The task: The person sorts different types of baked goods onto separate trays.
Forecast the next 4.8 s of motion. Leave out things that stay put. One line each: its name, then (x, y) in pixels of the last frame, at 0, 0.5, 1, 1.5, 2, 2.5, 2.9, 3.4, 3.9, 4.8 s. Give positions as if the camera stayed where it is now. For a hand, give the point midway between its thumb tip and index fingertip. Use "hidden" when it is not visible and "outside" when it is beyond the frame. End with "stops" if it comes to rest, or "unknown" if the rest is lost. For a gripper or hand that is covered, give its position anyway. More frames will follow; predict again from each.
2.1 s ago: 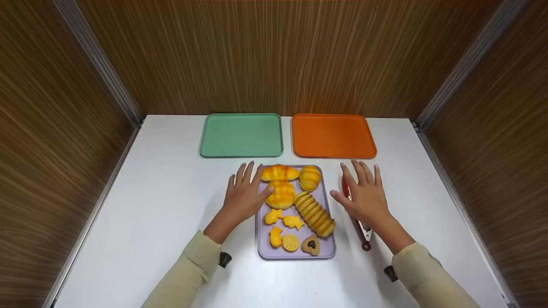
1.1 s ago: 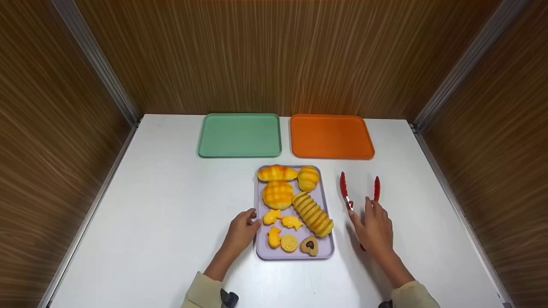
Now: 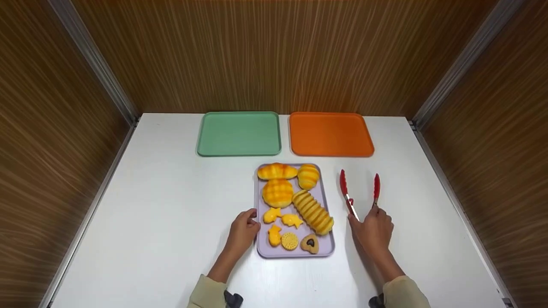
red-tipped metal tongs: (360, 202) (361, 201) (362, 201) (357, 197) (341, 196) (333, 193) (331, 192) (335, 191) (331, 181) (301, 153)
small striped bread roll: (308, 176) (308, 176) (308, 176) (308, 176) (308, 176) (308, 176) (308, 176) (309, 173) (305, 163) (281, 142)
right hand: (366, 210) (373, 207) (373, 203) (368, 202) (354, 201) (346, 197) (344, 197) (346, 196) (342, 187) (314, 161)

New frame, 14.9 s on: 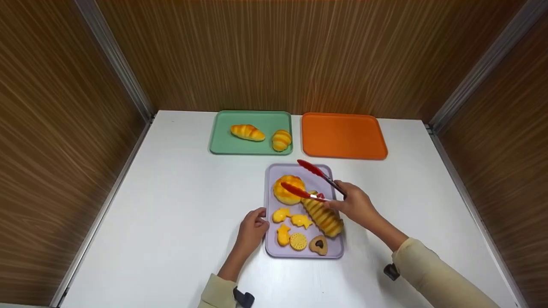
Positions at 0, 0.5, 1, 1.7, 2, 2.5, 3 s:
red-tipped metal tongs: (319, 188) (318, 194) (315, 196) (314, 191) (308, 187) (294, 177) (280, 168)
round crosshatched bun: (289, 189) (289, 189) (289, 189) (288, 181) (283, 176) (272, 166) (261, 158)
right hand: (332, 191) (329, 198) (326, 199) (325, 195) (320, 191) (307, 181) (295, 173)

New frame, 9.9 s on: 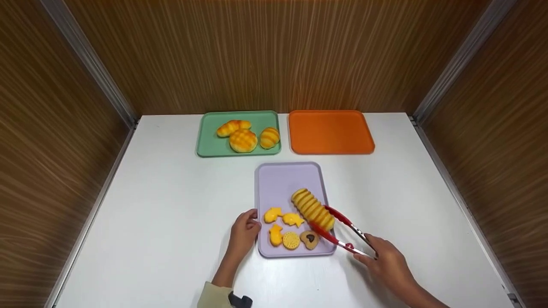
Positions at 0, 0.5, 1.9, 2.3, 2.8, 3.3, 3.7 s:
red-tipped metal tongs: (348, 238) (347, 232) (293, 199) (273, 186) (256, 173) (242, 168) (237, 165)
long ridged bread loaf: (313, 210) (312, 206) (258, 177) (240, 166) (230, 155) (221, 152) (218, 148)
right hand: (363, 243) (363, 240) (305, 203) (285, 192) (269, 178) (255, 175) (249, 172)

